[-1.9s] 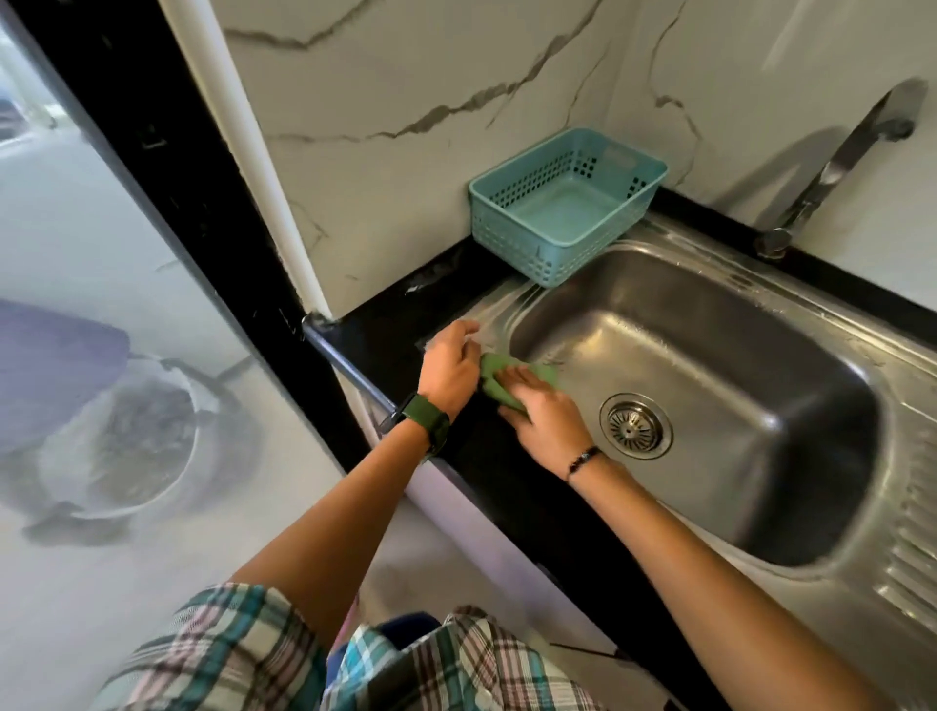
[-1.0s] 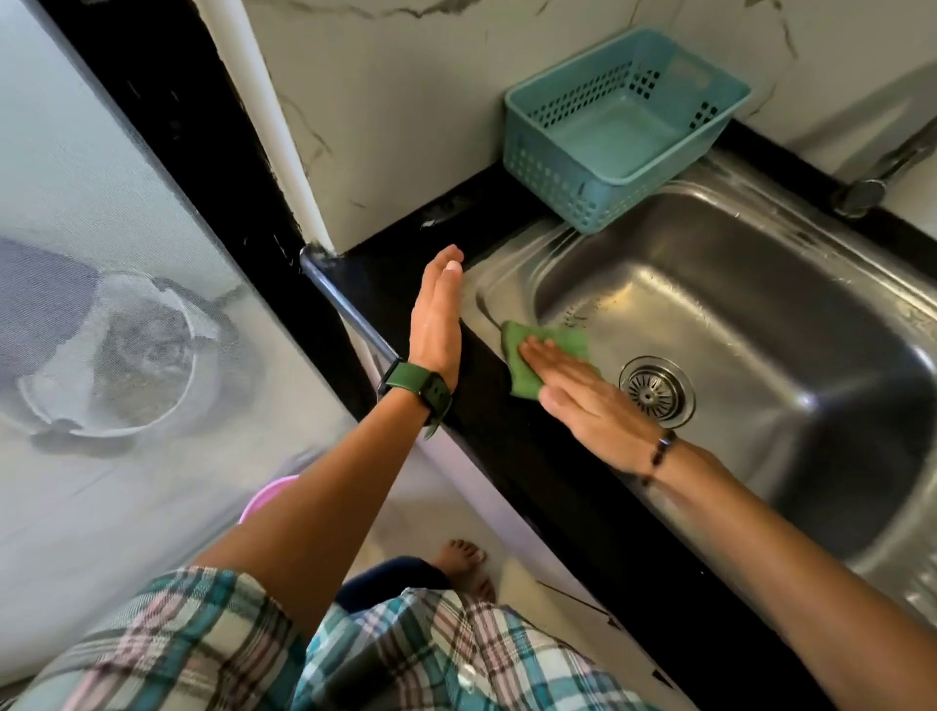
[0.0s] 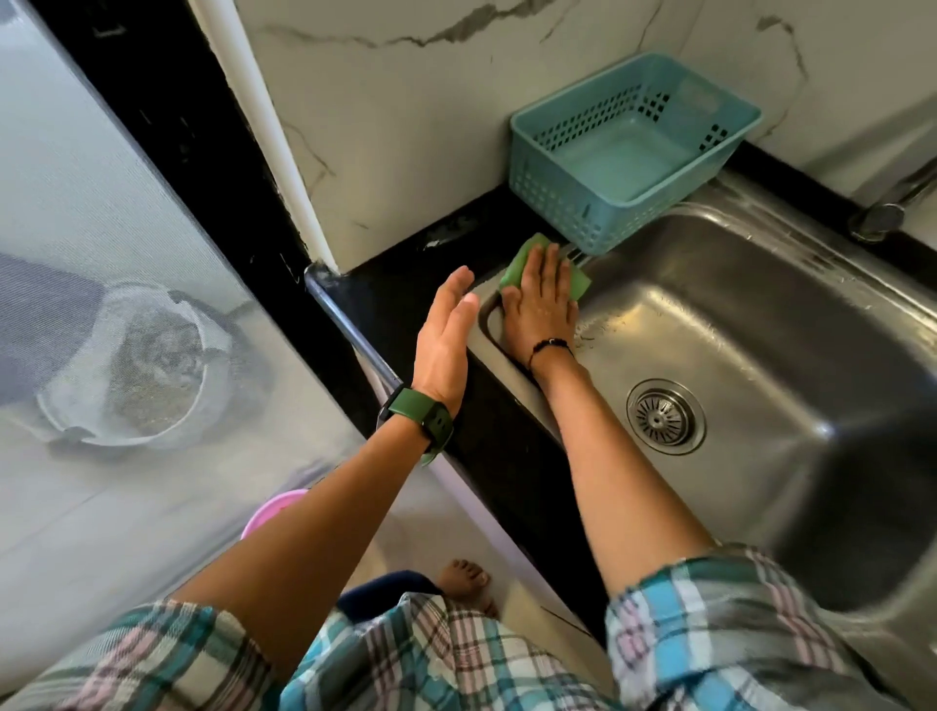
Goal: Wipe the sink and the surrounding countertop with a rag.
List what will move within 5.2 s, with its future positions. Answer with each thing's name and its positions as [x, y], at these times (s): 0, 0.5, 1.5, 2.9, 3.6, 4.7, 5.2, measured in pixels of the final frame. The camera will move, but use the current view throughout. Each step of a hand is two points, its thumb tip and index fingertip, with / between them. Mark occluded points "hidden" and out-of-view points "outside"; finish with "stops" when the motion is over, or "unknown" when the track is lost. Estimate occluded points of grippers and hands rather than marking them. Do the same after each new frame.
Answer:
green rag: [543, 270] [535, 297] [529, 335] [685, 513] [934, 709] outside outside
left hand: [476, 298]/[472, 267] [486, 300]/[488, 271] [505, 309]/[507, 285] [739, 467]/[735, 471] [895, 639]/[878, 591] outside outside
right hand: [513, 286]/[537, 247] [512, 316]/[539, 282] [495, 364]/[482, 313] [659, 532]/[655, 481] [873, 696]/[891, 632] [920, 710]/outside outside

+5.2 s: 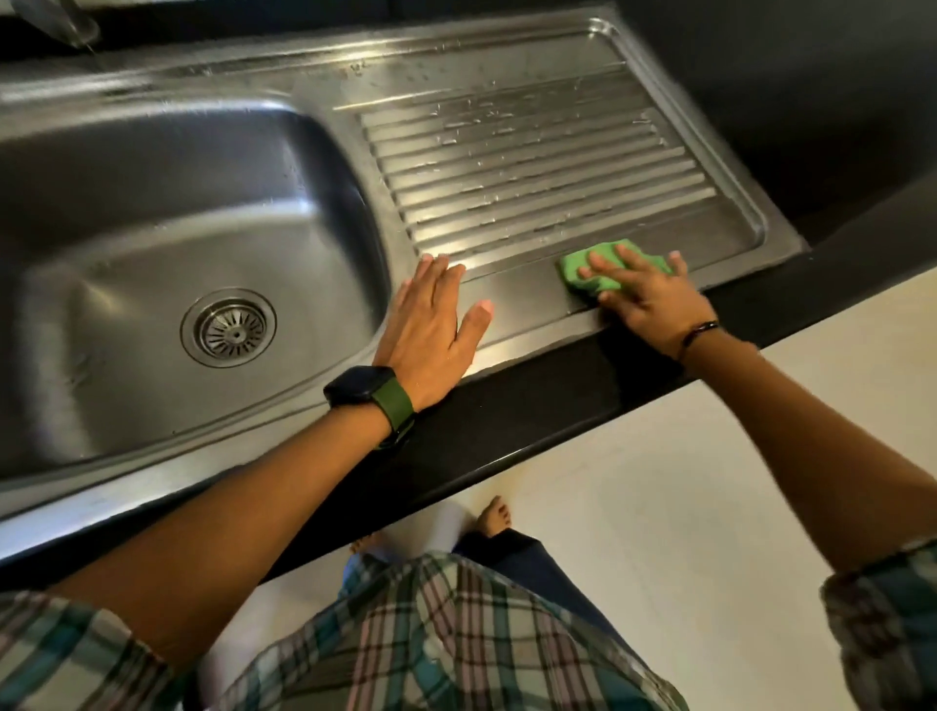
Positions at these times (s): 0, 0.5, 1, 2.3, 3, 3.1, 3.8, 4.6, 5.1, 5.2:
green rag: [609, 268] [496, 314] [709, 251] [526, 255] [730, 204] [697, 222] [717, 225] [748, 259] [727, 177] [726, 172]
left hand: [481, 305]/[460, 261] [481, 293]/[459, 247] [514, 298]/[495, 249] [498, 265]/[487, 224] [619, 232]/[622, 186] [621, 234]/[621, 189] [634, 239]/[640, 192] [636, 242]/[637, 196] [637, 239]/[629, 188] [630, 239]/[628, 186]
right hand: [607, 290]/[597, 251] [443, 366]/[425, 327] [697, 264]/[695, 235] [508, 286]/[499, 242] [689, 202]/[701, 182] [650, 227]/[662, 196] [676, 229]/[689, 204] [710, 268]/[715, 238] [698, 200]/[704, 158] [694, 192]/[696, 154]

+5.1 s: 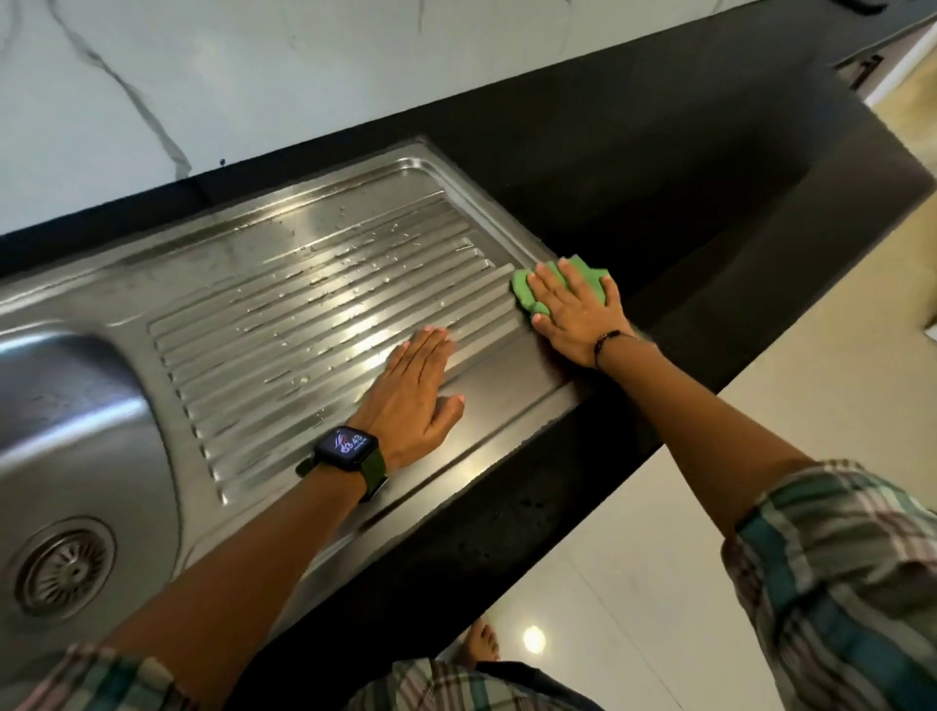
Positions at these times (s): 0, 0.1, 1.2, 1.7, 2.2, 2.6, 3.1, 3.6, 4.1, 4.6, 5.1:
green rag: [558, 286] [556, 280] [517, 255] [549, 293] [537, 284] [448, 324] [400, 351] [493, 310] [315, 402] [408, 374] [279, 442]
left hand: [460, 391]/[449, 331] [457, 389]/[447, 330] [462, 327]/[428, 285] [460, 315]/[414, 281] [402, 357]/[348, 325] [357, 361]/[299, 343] [333, 368]/[281, 350] [268, 405]/[211, 392] [254, 407]/[208, 388] [183, 453]/[198, 451] [166, 473]/[164, 435]
right hand: [536, 314]/[532, 270] [531, 306]/[525, 267] [496, 282]/[490, 245] [534, 319]/[517, 279] [532, 321]/[503, 287] [467, 363]/[421, 337] [428, 386]/[373, 371] [540, 345]/[469, 327] [356, 460]/[276, 441] [457, 396]/[381, 396] [295, 471]/[231, 478]

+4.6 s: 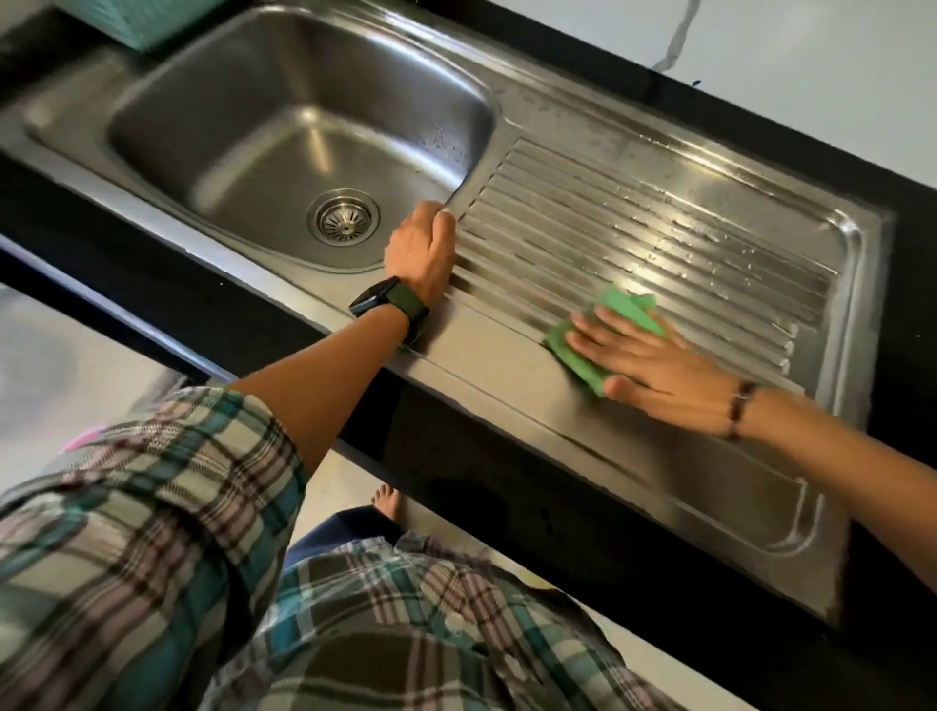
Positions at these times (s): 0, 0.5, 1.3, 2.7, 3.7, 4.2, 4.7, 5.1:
green rag: [603, 336] [485, 276] [510, 297] [498, 227] [551, 242] [503, 201] [532, 216] [649, 282]
left hand: [445, 214]/[451, 228] [427, 214]/[451, 196] [432, 204]/[440, 196] [446, 195]/[464, 181] [460, 185]/[481, 177] [462, 188]/[476, 158] [482, 208]/[491, 183] [519, 206]/[529, 176]
right hand: [610, 389]/[567, 329] [470, 301]/[444, 261] [475, 316]/[469, 268] [446, 247]/[471, 191] [502, 215]/[547, 199] [461, 205]/[479, 170] [505, 211]/[519, 185] [633, 269]/[646, 241]

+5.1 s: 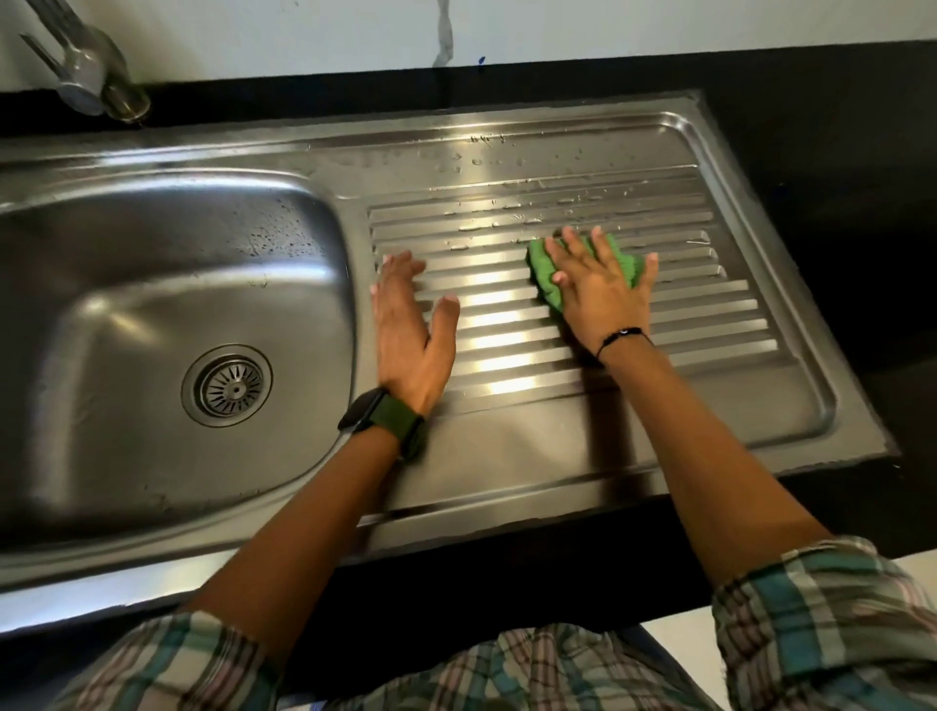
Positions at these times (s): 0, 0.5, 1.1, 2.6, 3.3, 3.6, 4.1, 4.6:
green rag: [580, 271] [635, 269] [484, 278] [562, 286] [658, 248] [663, 287] [684, 279] [684, 258]
left hand: [449, 297]/[426, 255] [443, 280]/[427, 245] [433, 285]/[419, 247] [514, 256]/[504, 231] [502, 256]/[493, 230] [508, 260]/[500, 232] [509, 262]/[500, 236] [510, 264]/[509, 235]
right hand: [560, 270]/[550, 236] [586, 264]/[595, 250] [411, 335]/[403, 283] [520, 293]/[516, 282] [694, 224]/[684, 210] [711, 247]/[722, 223] [684, 274]/[703, 259] [665, 273]/[686, 265]

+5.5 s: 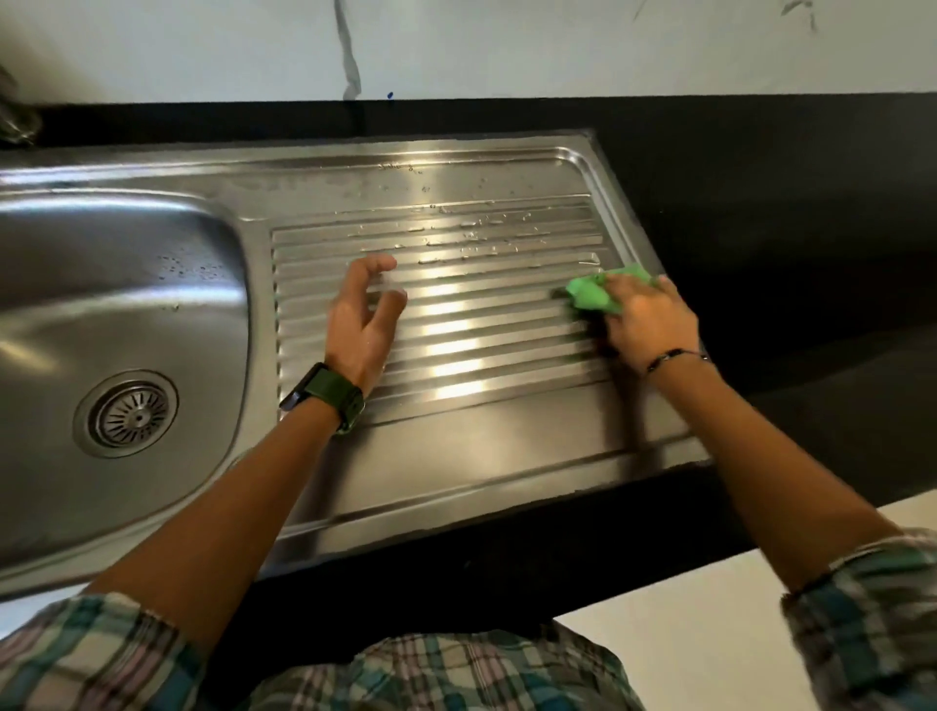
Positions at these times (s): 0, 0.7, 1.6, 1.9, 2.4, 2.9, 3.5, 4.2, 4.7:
green rag: [608, 289] [344, 283] [571, 246] [601, 242] [563, 248] [291, 291] [456, 226] [227, 248] [324, 290]
left hand: [402, 290]/[400, 264] [305, 296]/[304, 271] [381, 265]/[372, 246] [385, 267]/[376, 248] [370, 271]/[371, 250] [237, 289]/[248, 272] [220, 283]/[227, 262] [242, 296]/[229, 267] [243, 284]/[240, 259]
right hand: [612, 313]/[602, 278] [309, 302]/[316, 310] [570, 258]/[577, 255] [612, 246]/[619, 245] [568, 270]/[584, 269] [303, 298]/[308, 288] [458, 251]/[474, 225] [237, 265]/[250, 262] [316, 321]/[315, 266]

